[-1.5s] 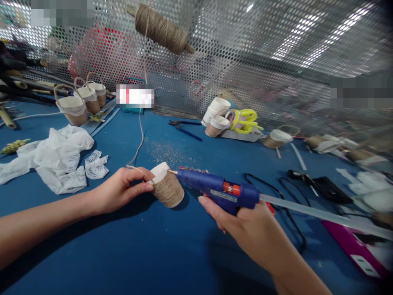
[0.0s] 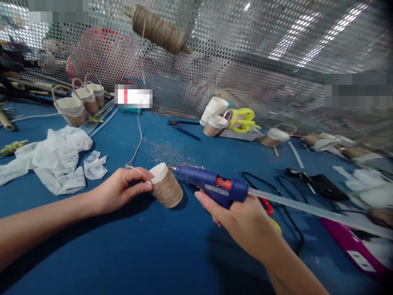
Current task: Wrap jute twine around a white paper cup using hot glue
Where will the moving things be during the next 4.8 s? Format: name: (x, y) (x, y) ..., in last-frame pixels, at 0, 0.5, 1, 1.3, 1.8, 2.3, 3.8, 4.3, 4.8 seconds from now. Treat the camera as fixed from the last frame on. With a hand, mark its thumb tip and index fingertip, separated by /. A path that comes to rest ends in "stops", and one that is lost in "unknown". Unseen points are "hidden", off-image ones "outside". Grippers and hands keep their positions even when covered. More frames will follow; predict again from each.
twine-wrapped white paper cup: (166, 186) (166, 185) (163, 182) (164, 185) (165, 185) (165, 187) (166, 201) (168, 207) (169, 210)
blue hot glue gun: (212, 185) (218, 196) (206, 204) (212, 199) (211, 183) (210, 155) (195, 155) stops
jute twine strand: (141, 135) (140, 135) (139, 136) (140, 136) (140, 135) (138, 136) (155, 133) (161, 139) (162, 139)
left hand: (151, 186)/(150, 192) (151, 184)/(152, 189) (153, 183)/(154, 187) (152, 183)/(154, 188) (151, 185)/(150, 191) (151, 186)/(150, 190) (155, 195)/(155, 199) (156, 200)/(156, 204) (154, 204)/(154, 209)
right hand: (202, 195)/(196, 202) (205, 206)/(193, 204) (197, 207)/(193, 200) (203, 208)/(196, 207) (203, 193)/(195, 194) (205, 163)/(208, 169) (178, 160)/(180, 168) (187, 168)/(189, 176) (185, 172)/(187, 179)

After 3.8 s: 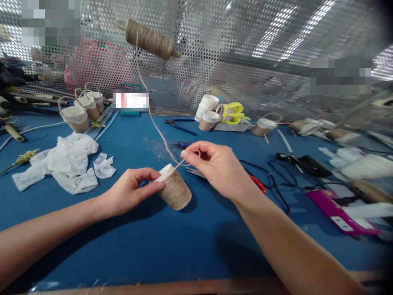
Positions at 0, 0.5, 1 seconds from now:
twine-wrapped white paper cup: (174, 188) (176, 194) (177, 196)
jute twine strand: (158, 131) (164, 136) (164, 136)
left hand: (163, 185)/(163, 189) (165, 189)/(164, 193) (164, 192)/(164, 197)
right hand: (181, 152)/(183, 159) (189, 159)/(191, 166) (187, 163)/(190, 169)

